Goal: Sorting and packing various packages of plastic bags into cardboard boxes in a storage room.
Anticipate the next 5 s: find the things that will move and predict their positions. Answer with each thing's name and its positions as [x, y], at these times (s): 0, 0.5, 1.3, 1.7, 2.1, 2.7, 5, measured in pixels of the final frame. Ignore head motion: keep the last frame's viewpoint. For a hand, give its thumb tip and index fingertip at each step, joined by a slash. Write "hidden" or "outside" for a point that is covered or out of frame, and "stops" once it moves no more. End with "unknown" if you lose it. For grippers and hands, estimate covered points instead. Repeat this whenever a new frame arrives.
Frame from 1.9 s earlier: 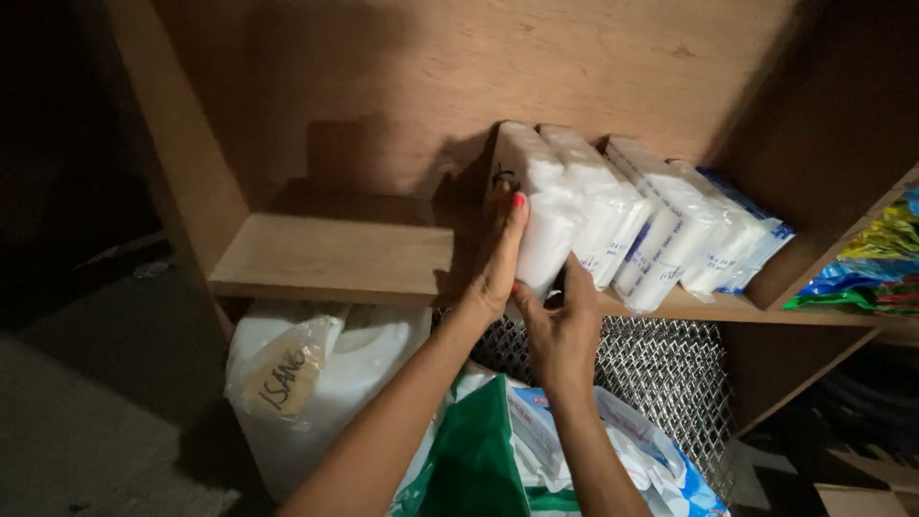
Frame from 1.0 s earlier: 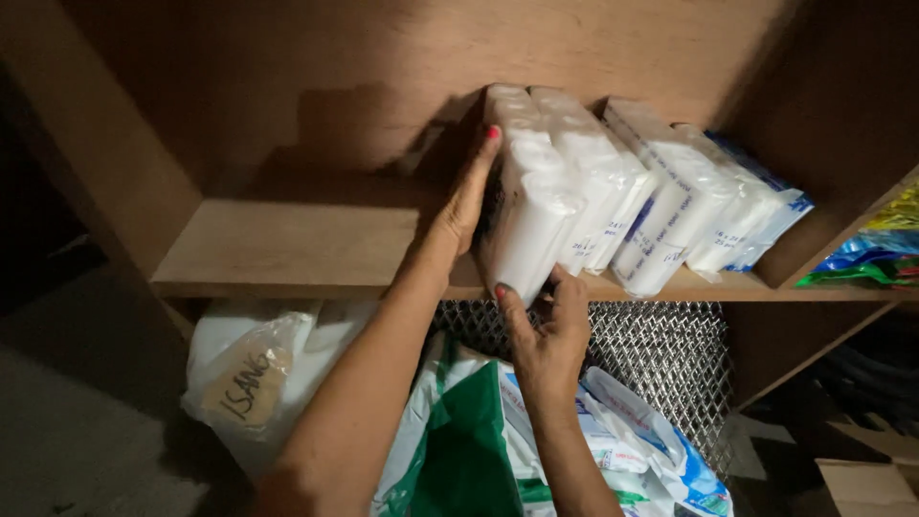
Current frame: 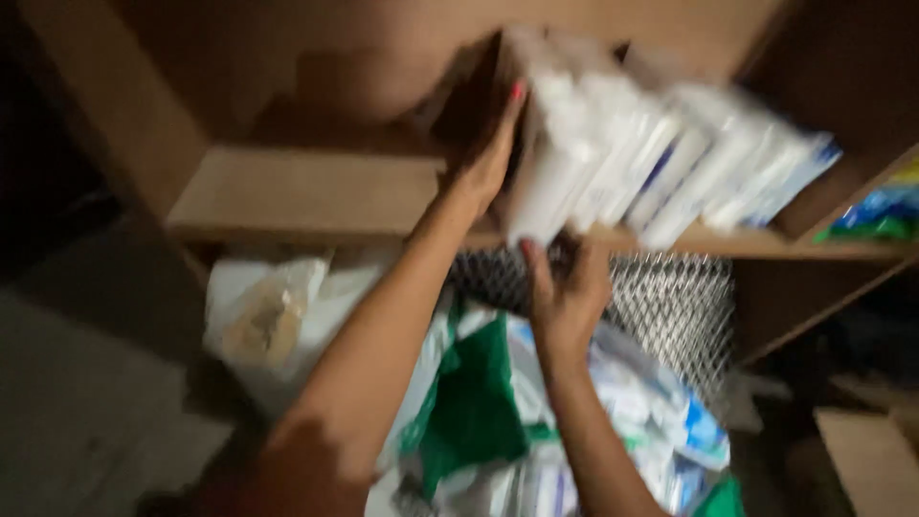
white bag-roll pack with red labels: [546, 141] [556, 172] [502, 256] stops
green and white bag pack: [471, 405] [471, 405] [471, 405] [471, 405] [447, 388] [443, 369] [487, 356]
left hand: [515, 90]/[491, 71] [556, 184]/[511, 145] [541, 302]/[506, 215] [476, 448]/[442, 390] [464, 461]/[460, 397] [442, 416]/[421, 373] [522, 405]/[529, 378]
right hand: [530, 242]/[564, 225] [536, 239]/[566, 221] [549, 320]/[560, 291] [556, 345]/[554, 338] [557, 348]/[556, 342] [577, 349]/[576, 344] [493, 432]/[501, 425]

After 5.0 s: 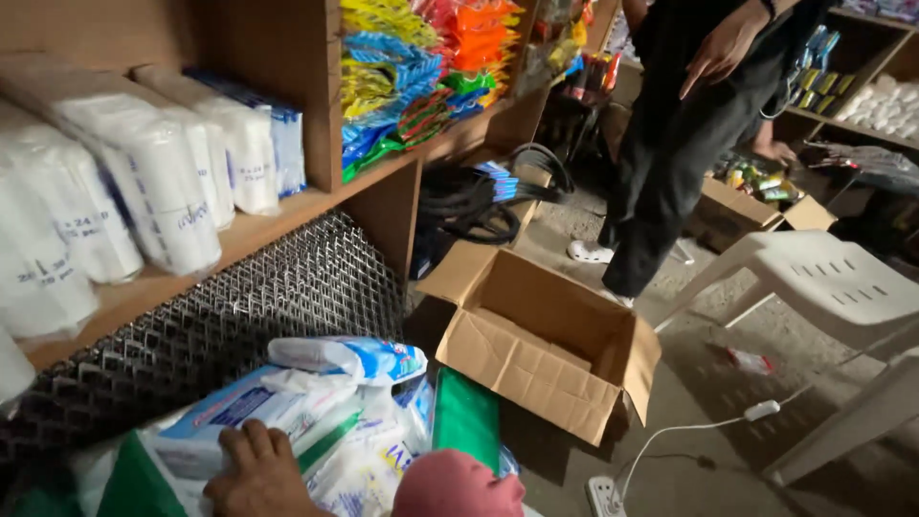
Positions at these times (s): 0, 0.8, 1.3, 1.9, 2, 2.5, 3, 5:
white bag-roll pack with red labels: [9, 371] [9, 371] [9, 371] [9, 371] [9, 371] [9, 371] outside outside
large white Hawaii bag pack: [29, 266] [29, 266] [29, 266] [29, 266] [29, 266] [29, 266] [7, 204] outside
white bag pack with blue lettering: [144, 180] [144, 180] [144, 180] [144, 180] [144, 180] [144, 180] [172, 183] [529, 385]
open cardboard box: [543, 337] [543, 337] [543, 338] [575, 368] [575, 377] [546, 377] [517, 382] [517, 382]
green and white bag pack: [141, 481] outside outside outside outside outside outside outside
left hand: [243, 480]/[229, 451] outside outside outside outside outside [144, 274]/outside [14, 270]/outside
right hand: outside [272, 445]/[257, 404] [510, 377]/[526, 353] [504, 375]/[516, 366] [510, 384]/[519, 373] [487, 371]/[504, 350] [164, 245]/[208, 206] [472, 274]/[492, 258]

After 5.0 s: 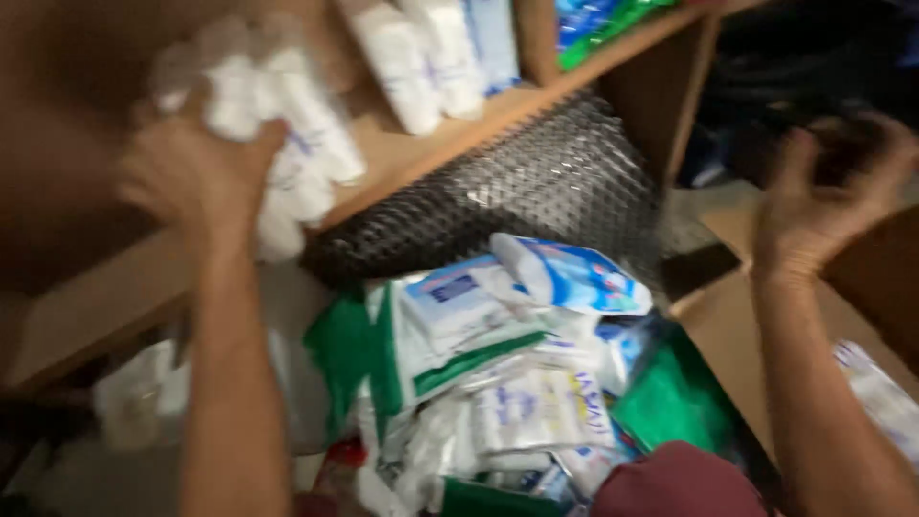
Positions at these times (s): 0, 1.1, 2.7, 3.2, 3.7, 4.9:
white bag-roll pack with red labels: [230, 158] [89, 234] hidden [132, 306] [30, 264] [881, 293]
large white Hawaii bag pack: [258, 129] [196, 176] hidden [225, 206] [246, 270] outside
white HD bag-roll pack: [316, 108] [271, 118] [870, 454] stops
open cardboard box: [818, 359] [818, 359] outside outside stops
left hand: [284, 133]/[211, 86] [162, 211]/[130, 144] unknown
right hand: [799, 160]/[861, 133] [318, 207]/[330, 150] [781, 388]/[807, 392] [374, 240]/[375, 233] [277, 275]/[262, 272] outside/[895, 385]

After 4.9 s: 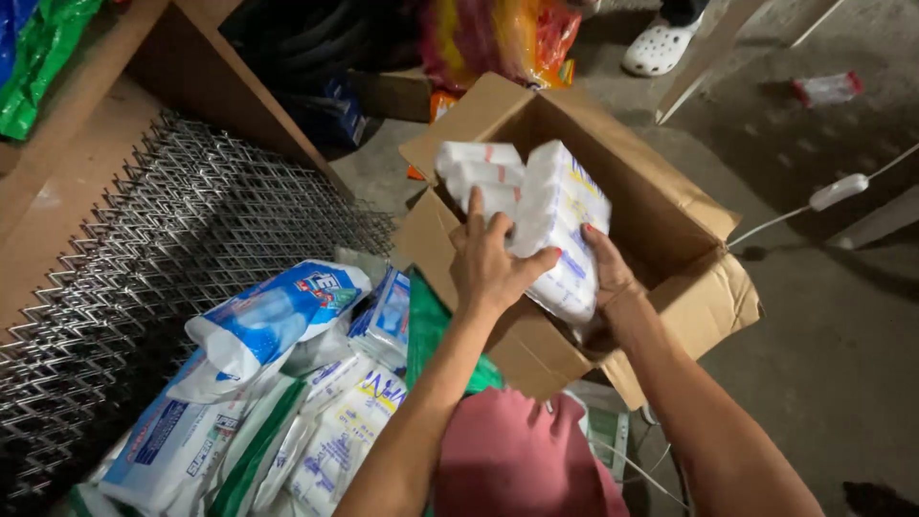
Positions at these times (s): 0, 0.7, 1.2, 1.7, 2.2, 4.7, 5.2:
white bag-roll pack with red labels: [481, 180] [460, 211] [482, 254] [476, 251] hidden [478, 257] [478, 257]
large white Hawaii bag pack: [563, 230] [551, 247] [573, 230] [531, 192] [517, 190] stops
left hand: [553, 257]/[511, 228] [543, 301]/[502, 242] [535, 335]/[504, 257] [524, 340]/[524, 285] [483, 389]/[476, 343] unknown
right hand: [580, 229]/[548, 224] [570, 238]/[542, 239] [595, 220]/[580, 213] [563, 186]/[543, 184] [439, 155]/[444, 144] [203, 390]/[211, 399] [365, 200]/[369, 181]

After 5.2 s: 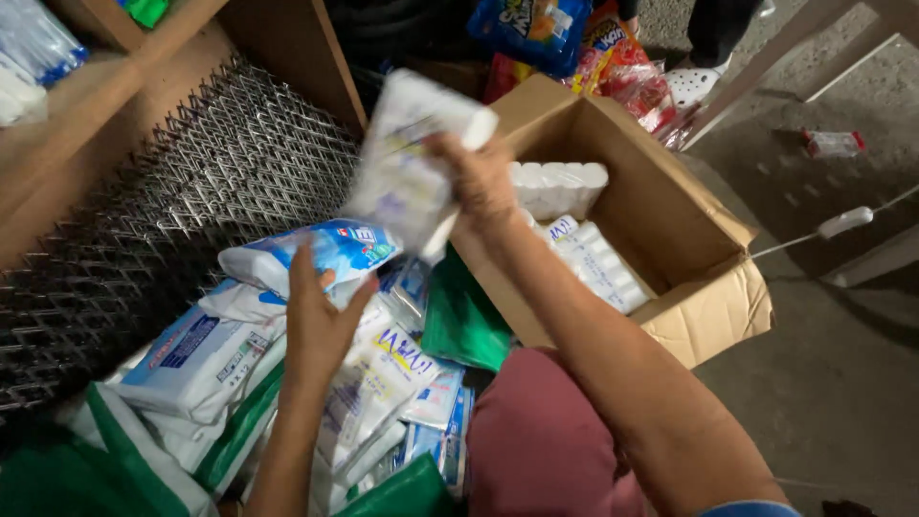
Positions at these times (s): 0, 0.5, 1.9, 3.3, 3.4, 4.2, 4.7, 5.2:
small white Hawaii bag pack: [416, 161] [547, 223] [549, 211] stops
bunch of white and blue bag packs: [32, 60] [32, 60] outside [354, 215] [400, 241] [585, 158] [586, 180] hidden
left hand: [370, 289]/[316, 246] [365, 315]/[334, 268] outside [384, 273]/[325, 225] [404, 256]/[352, 202] [513, 283]/[493, 259] [460, 389]/[457, 380] [443, 419]/[440, 386]
right hand: [437, 144]/[438, 134] [535, 202]/[563, 170] [377, 207]/[375, 160] [430, 165]/[393, 177] [478, 161]/[434, 167] [644, 177]/[612, 167] [601, 188]/[569, 182] [547, 92]/[548, 64]

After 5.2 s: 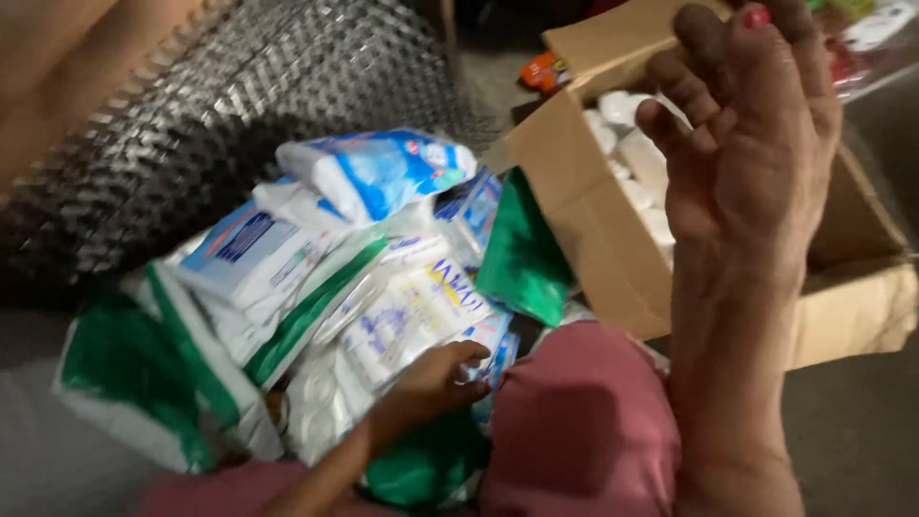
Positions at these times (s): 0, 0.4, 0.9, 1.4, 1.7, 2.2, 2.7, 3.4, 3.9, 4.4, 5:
green plastic bag pack: [424, 460] [424, 460] [451, 455] [449, 447] [437, 451] [446, 452] [396, 324] [390, 313] stops
green plastic bag pack: hidden hidden [491, 515] [491, 515] [491, 515] [491, 515] [491, 515] [513, 507] outside outside [365, 323]
left hand: [480, 384]/[481, 349] [330, 446]/[336, 418] [422, 475]/[431, 424] [422, 440]/[427, 402] [414, 448]/[414, 405] [436, 455]/[436, 430] [381, 354]/[366, 311] outside/[508, 504] outside/[540, 504] outside/[468, 504] [297, 299]/[305, 264]
right hand: [760, 24]/outside [330, 348]/[298, 237] unknown

